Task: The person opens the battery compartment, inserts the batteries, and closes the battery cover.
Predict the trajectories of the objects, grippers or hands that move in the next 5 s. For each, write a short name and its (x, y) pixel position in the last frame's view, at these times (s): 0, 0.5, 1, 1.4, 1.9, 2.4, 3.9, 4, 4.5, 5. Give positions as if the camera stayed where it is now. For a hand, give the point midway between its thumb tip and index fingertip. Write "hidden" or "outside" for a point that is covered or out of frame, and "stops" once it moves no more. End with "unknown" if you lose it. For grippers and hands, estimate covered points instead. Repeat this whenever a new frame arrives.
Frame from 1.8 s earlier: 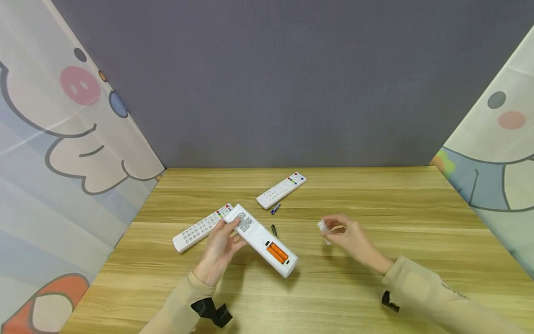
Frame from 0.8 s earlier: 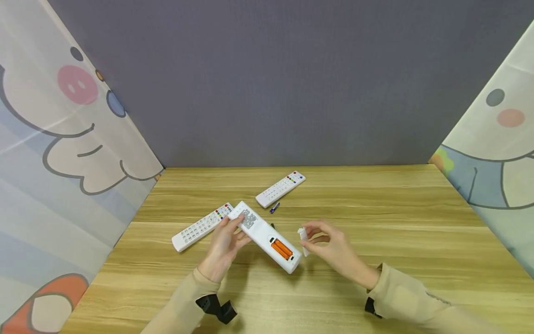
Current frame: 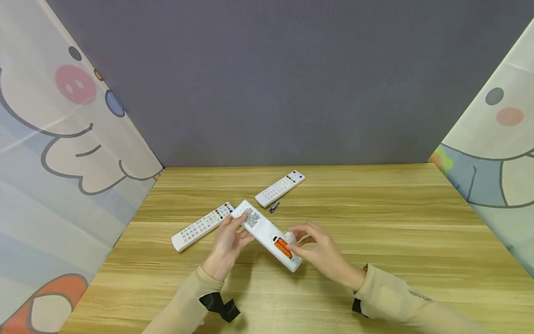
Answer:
left hand: (242, 217) (243, 216) (245, 216) (245, 216) (245, 216) (244, 216) (239, 214) (239, 213) (239, 205) (244, 208)
right hand: (287, 244) (286, 247) (284, 249) (281, 251) (279, 253) (280, 262) (290, 260) stops

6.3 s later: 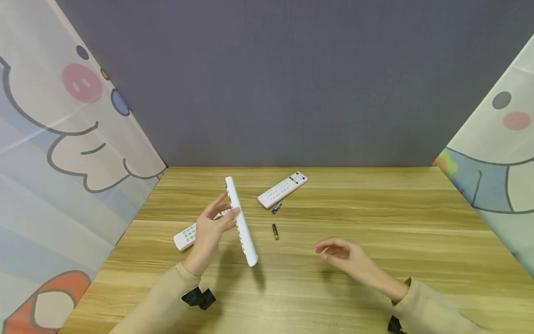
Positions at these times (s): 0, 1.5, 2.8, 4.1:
white remote control: (241, 221) (197, 203) (200, 207) (200, 210)
left hand: (228, 204) (202, 194) (206, 202) (209, 197)
right hand: (321, 257) (347, 256) stops

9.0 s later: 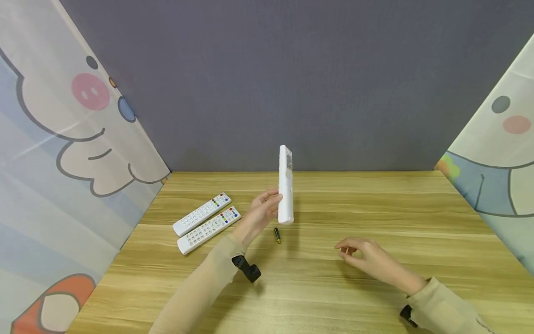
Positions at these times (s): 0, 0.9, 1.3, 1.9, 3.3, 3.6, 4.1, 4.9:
white remote control: (286, 184) (278, 196) (282, 201) (283, 202) (282, 215) (282, 218) (282, 224) (282, 230)
left hand: (281, 196) (278, 211) (284, 215) (286, 218) (258, 197) (253, 198) (253, 206) (252, 213)
right hand: (340, 258) (324, 248) (312, 239) (305, 236) (307, 245) (308, 248) (311, 254) (312, 259)

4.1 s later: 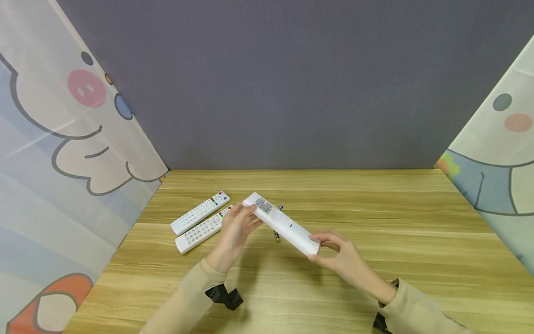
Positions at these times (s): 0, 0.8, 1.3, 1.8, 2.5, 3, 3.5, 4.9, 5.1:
white remote control: (281, 224) (282, 230) (281, 231) (282, 232) (282, 233) (283, 235) stops
white battery cover: (300, 233) (302, 241) (300, 242) (302, 245) (302, 247) (302, 249) (304, 249) (305, 241) (309, 237)
left hand: (252, 206) (251, 213) (249, 213) (253, 214) (255, 214) (256, 216) (256, 216) (252, 217) (251, 218)
right hand: (310, 254) (312, 260) (310, 259) (300, 256) (294, 255) (295, 258) (295, 257) (302, 243) (304, 240)

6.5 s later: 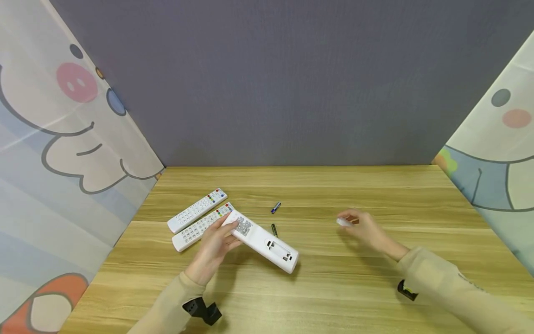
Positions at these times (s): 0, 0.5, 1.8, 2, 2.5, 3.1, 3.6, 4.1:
white remote control: (261, 241) (256, 242) (250, 242) (249, 242) (245, 243) (242, 245) stops
white battery cover: (344, 223) (350, 224) (351, 227) stops
left hand: (231, 222) (227, 223) (220, 223) (217, 223) (213, 225) (210, 227) stops
right hand: (343, 226) (349, 227) (349, 233) (348, 231) (325, 225) (295, 225) (280, 227) (271, 231)

